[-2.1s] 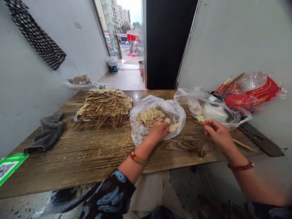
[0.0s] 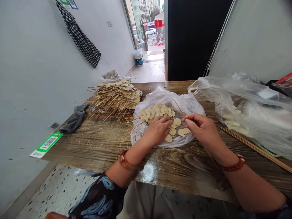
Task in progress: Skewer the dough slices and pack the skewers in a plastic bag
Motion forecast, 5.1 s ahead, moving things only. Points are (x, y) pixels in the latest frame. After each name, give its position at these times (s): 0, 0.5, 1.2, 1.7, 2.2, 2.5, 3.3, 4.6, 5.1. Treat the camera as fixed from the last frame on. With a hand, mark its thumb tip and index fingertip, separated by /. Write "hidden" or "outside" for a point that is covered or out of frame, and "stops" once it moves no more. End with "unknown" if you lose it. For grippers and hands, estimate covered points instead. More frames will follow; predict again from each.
thin bamboo skewer: (190, 124) (194, 123) (194, 125) (194, 125) (193, 125) (190, 124) (177, 131) (184, 125) (185, 125)
pale dough slice: hidden hidden hidden hidden (165, 120) (164, 118) (157, 113) hidden hidden
left hand: (169, 129)/(174, 123) (169, 124)/(172, 125) (169, 128)/(170, 126) (167, 122)/(172, 121) (163, 125)/(166, 126) (166, 118)/(164, 118) (157, 114)/(156, 113) (162, 124)/(164, 125) (172, 137)/(169, 133)
right hand: (186, 121)/(182, 123) (189, 118)/(185, 120) (188, 119)/(184, 120) (189, 119)/(184, 120) (188, 119)/(184, 120) (186, 122)/(180, 120) (176, 132)/(168, 129) (181, 126)/(174, 122) (181, 126)/(174, 122)

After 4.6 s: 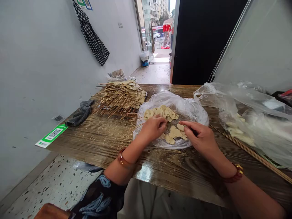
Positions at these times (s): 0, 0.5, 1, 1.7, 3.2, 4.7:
thin bamboo skewer: (188, 127) (189, 127) (191, 126) (192, 126) (183, 130) (182, 133)
pale oval dough slice: hidden hidden hidden (172, 136) (155, 113) (164, 114)
left hand: (165, 125)/(168, 126) (175, 139)/(172, 134) (173, 124)/(171, 126) (171, 132)/(175, 132) (164, 115)/(161, 115) (164, 116)/(159, 115)
right hand: (185, 128)/(178, 124) (185, 128)/(178, 124) (187, 126)/(180, 123) (187, 127)/(179, 122) (181, 132)/(174, 129) (179, 134)/(173, 129)

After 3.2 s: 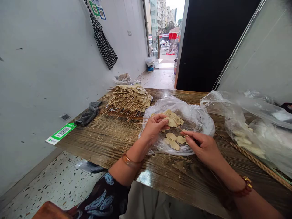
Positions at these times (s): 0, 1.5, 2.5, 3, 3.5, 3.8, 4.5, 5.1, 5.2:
pale oval dough slice: (162, 117) (171, 119) (174, 122) (172, 120) (171, 120) (171, 119) (173, 120) (180, 126) (183, 128)
left hand: (171, 120)/(168, 119) (171, 121)/(166, 119) (176, 123)/(169, 122) (172, 121)/(168, 118) (171, 120)/(167, 120) (170, 120)/(167, 119) (174, 122)/(169, 120) (181, 129)/(176, 127) (183, 130)/(178, 128)

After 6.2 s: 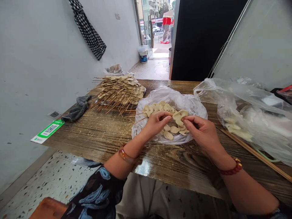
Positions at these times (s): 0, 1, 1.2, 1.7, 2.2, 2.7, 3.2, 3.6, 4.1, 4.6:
thin bamboo skewer: (190, 125) (193, 123) (193, 124) (192, 124) (191, 124) (190, 124) (187, 124) (188, 124) (185, 129) (182, 131)
pale oval dough slice: (180, 116) (183, 112) (183, 113) (183, 113) (183, 114) (182, 114) (180, 115) (182, 114) (174, 122) (172, 124)
pale round dough slice: hidden hidden (175, 125) (171, 118) (171, 117) (174, 124) (174, 125) (166, 112) (158, 111) (157, 107)
left hand: (173, 119)/(174, 120) (176, 128)/(180, 129) (175, 127)/(182, 126) (171, 120)/(170, 116) (171, 117)/(169, 118) (176, 122)/(172, 124) (175, 122)/(171, 124) (167, 112)/(164, 115) (159, 109)/(157, 108) (156, 107)/(154, 107)
right hand: (184, 122)/(180, 121) (188, 118)/(184, 119) (187, 119)/(184, 119) (188, 119)/(184, 119) (186, 120)/(183, 120) (184, 120)/(181, 122) (183, 120)/(181, 123) (184, 120)/(182, 123) (179, 127)/(176, 129) (177, 129)/(174, 132)

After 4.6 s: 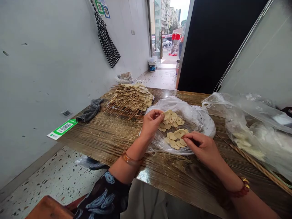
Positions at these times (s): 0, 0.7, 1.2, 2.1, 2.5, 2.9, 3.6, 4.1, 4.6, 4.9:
thin bamboo skewer: (191, 141) (191, 139) (190, 139) (191, 139) (193, 137) (191, 138) (192, 138) (202, 135) (203, 134) (204, 134)
pale oval dough slice: (181, 133) (181, 132) (181, 133) (182, 132) (183, 129) (177, 127) (179, 129) (194, 122) (196, 120) (196, 120)
pale round dough slice: (167, 115) (169, 117) (167, 118) (170, 119) (176, 122) (173, 118) (177, 122) (192, 115) (194, 114) (195, 114)
left hand: (166, 115)/(164, 115) (170, 117)/(166, 117) (169, 117)/(166, 117) (171, 119)/(167, 119) (177, 121)/(175, 120) (176, 120)/(178, 120) (180, 122)/(175, 127) (181, 123)/(181, 122) (189, 139)/(192, 138) (190, 134)/(191, 137)
right hand: (186, 138)/(182, 141) (186, 138)/(183, 140) (185, 138)/(181, 140) (186, 138)/(182, 140) (187, 136)/(183, 137) (185, 137)/(181, 138) (185, 136)/(182, 138) (197, 129)/(193, 129) (200, 126)/(196, 128) (200, 126)/(196, 128)

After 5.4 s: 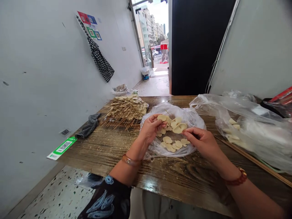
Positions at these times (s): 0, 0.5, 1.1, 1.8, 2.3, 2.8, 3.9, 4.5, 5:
thin bamboo skewer: (190, 135) (183, 142) (182, 142) (183, 140) (194, 133) hidden (196, 134) (194, 133) (204, 133)
pale oval dough slice: (180, 128) (174, 136) (173, 136) (175, 135) (185, 122) hidden (187, 122) (186, 122) hidden
pale round dough slice: (176, 123) (169, 131) (169, 131) (171, 130) (183, 118) hidden (186, 118) (184, 118) hidden
pale dough slice: (162, 119) (152, 119) (153, 117) (154, 118) (171, 128) (238, 110) hidden hidden hidden
pale dough slice: hidden hidden hidden hidden hidden hidden (187, 140) (178, 131) (231, 108)
left hand: (164, 119)/(161, 117) (153, 117)/(152, 117) (153, 118)/(151, 118) (153, 118)/(152, 116) (171, 129)/(170, 125) (233, 113)/(232, 106) (185, 143)/(187, 141) (182, 134)/(178, 132) (225, 113)/(225, 111)
right hand: (184, 133)/(182, 136) (178, 141)/(177, 145) (178, 141)/(176, 144) (179, 139)/(178, 142) (187, 128)/(185, 130) (188, 128)/(189, 134) (190, 127)/(187, 128) (190, 127)/(187, 128) (191, 126)/(190, 131)

